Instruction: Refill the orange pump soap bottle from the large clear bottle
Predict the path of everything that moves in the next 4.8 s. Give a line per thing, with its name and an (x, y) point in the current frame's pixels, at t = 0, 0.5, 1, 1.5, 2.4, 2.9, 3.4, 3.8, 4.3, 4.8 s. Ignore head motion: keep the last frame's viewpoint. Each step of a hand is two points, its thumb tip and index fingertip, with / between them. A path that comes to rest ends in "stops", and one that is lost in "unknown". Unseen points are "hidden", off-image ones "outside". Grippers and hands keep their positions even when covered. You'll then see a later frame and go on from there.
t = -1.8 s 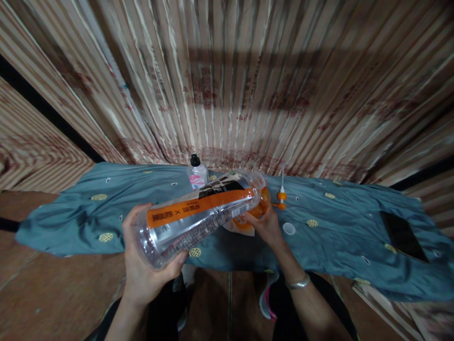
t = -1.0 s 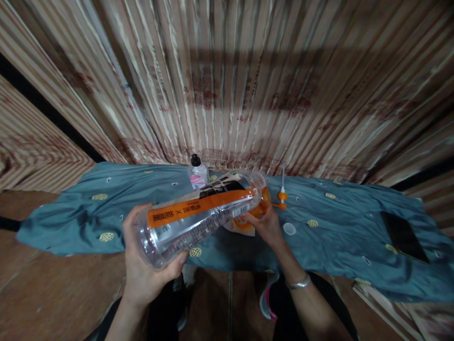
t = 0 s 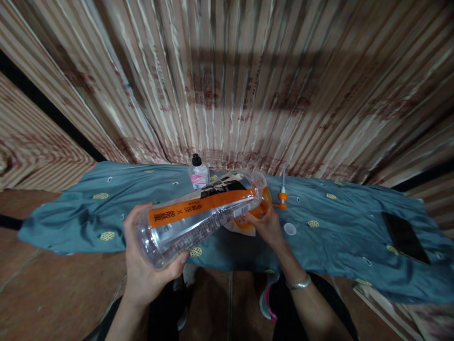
left hand: (189, 243)/(155, 208) (189, 243)/(154, 209) (188, 243)/(153, 209) (189, 243)/(154, 206) (190, 244)/(152, 198) (190, 243)/(155, 198) (190, 242)/(156, 204) stops

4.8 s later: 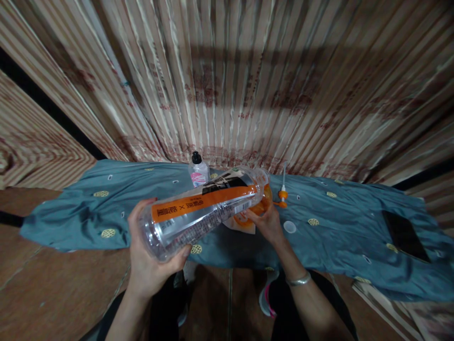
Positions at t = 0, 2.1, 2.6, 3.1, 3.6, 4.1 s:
large clear bottle with orange label: (204, 210) (219, 199) (206, 197) (194, 203) stops
orange soap bottle: (263, 202) (254, 198) (251, 198) (251, 196) (250, 198) (248, 199)
left hand: (191, 237)/(158, 203) (217, 229)/(200, 209) (212, 225)/(197, 209) (201, 230)/(184, 216) (242, 229)/(224, 197) (256, 218)/(241, 195)
right hand: (243, 208)/(252, 193) (239, 209)/(253, 192) (238, 208)/(251, 194) (238, 208)/(249, 193) (241, 212)/(245, 192) (263, 201)/(258, 185)

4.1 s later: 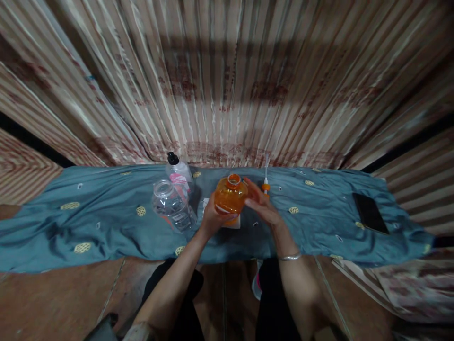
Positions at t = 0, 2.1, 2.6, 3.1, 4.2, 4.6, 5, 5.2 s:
orange pump head with tube: (266, 187) (253, 162) (237, 176) (237, 174) (237, 164) (236, 166) stops
right hand: (243, 198)/(240, 181) (251, 168)/(251, 170) (236, 181)/(236, 175) (225, 170)/(232, 161) (222, 181)/(230, 170) (228, 183)/(229, 174) (227, 186)/(225, 170) (225, 182)/(229, 171)

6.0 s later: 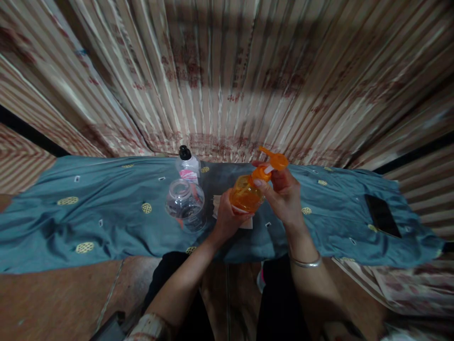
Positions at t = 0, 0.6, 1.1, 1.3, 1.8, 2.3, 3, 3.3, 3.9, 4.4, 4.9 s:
right hand: (250, 179)/(257, 168) (255, 186)/(248, 174) (248, 184)/(246, 173) (244, 181)/(249, 168) (252, 187)/(249, 171) (250, 187)/(248, 172) (244, 185)/(252, 165) (253, 189)/(249, 168) (248, 185)/(250, 166) (248, 184)/(250, 167) (248, 184)/(247, 168)

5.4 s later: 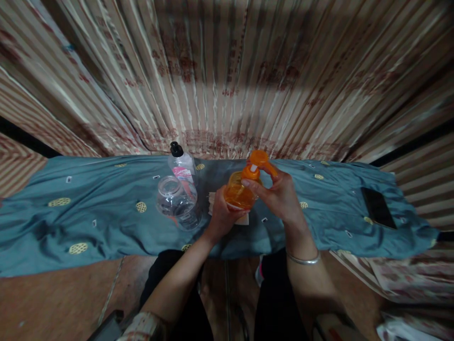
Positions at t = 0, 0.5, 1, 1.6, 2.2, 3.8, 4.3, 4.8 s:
orange soap bottle: (240, 191) (241, 190) (239, 189) (232, 185) hidden (232, 185) (237, 186) (242, 186)
orange pump head with tube: (255, 166) (251, 162) (246, 155) (236, 150) hidden (249, 153) (253, 156) (256, 159)
white paper tissue: (230, 212) (230, 212) (238, 216) (248, 215) (245, 210) (251, 197) (249, 206) (248, 211)
left hand: (249, 210)/(228, 187) (248, 210)/(229, 187) (246, 207)/(228, 187) (242, 204)/(223, 187) unknown
right hand: (239, 179)/(243, 165) (263, 172)/(261, 170) (247, 197)/(243, 184) (254, 204)/(256, 208) (242, 212)/(242, 217) (242, 187)/(251, 170) unknown

